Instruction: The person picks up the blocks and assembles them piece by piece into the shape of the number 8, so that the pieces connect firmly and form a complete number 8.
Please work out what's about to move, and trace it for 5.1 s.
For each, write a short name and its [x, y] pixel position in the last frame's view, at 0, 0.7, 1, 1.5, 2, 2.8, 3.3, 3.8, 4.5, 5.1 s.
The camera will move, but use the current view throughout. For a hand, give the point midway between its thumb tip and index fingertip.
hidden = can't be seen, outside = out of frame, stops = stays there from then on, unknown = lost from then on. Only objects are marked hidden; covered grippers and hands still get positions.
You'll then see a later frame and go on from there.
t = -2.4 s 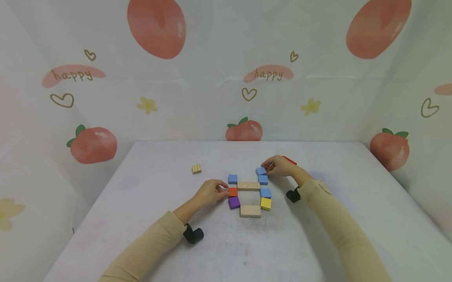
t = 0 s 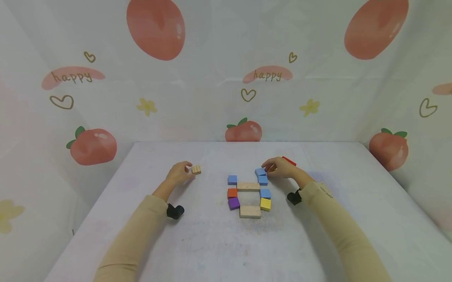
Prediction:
small natural wood square block: [196, 169] [198, 169] [200, 168] [212, 165] [224, 167] [230, 168] [231, 169] stops
left hand: [189, 171] [190, 170] [194, 169] [206, 166] [219, 167] [226, 167] [227, 169] stops

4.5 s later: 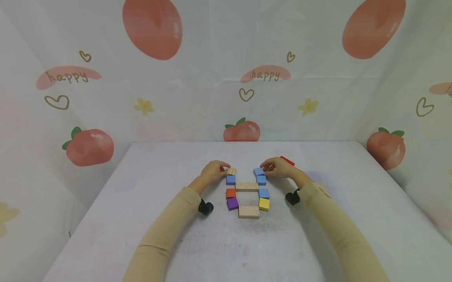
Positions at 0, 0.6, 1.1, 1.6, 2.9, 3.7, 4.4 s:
right hand: [261, 172] [261, 172] [261, 172] [261, 172] [270, 166] [285, 161] [287, 163]

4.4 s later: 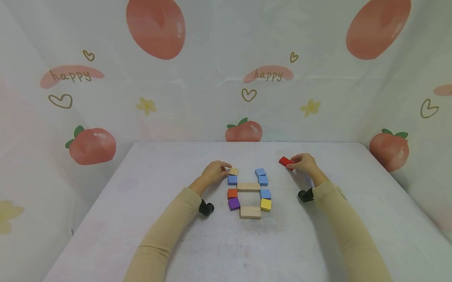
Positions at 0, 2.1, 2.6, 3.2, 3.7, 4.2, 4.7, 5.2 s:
red rectangular block: [287, 163] [271, 161] [261, 159] [252, 161] [249, 163] [248, 164] stops
right hand: [289, 163] [272, 161] [261, 160] [252, 162] [249, 164] [247, 164] stops

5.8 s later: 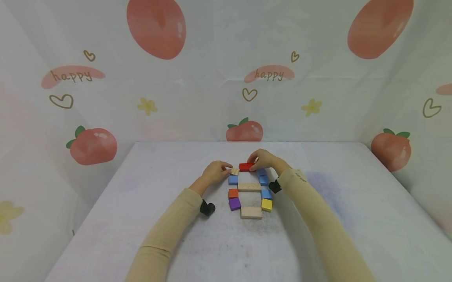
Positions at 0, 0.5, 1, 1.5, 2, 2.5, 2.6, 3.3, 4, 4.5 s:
right hand: [247, 167] [247, 167] [247, 167] [248, 165] [261, 167] [261, 171] [262, 171] [263, 170] [266, 179] [266, 180]

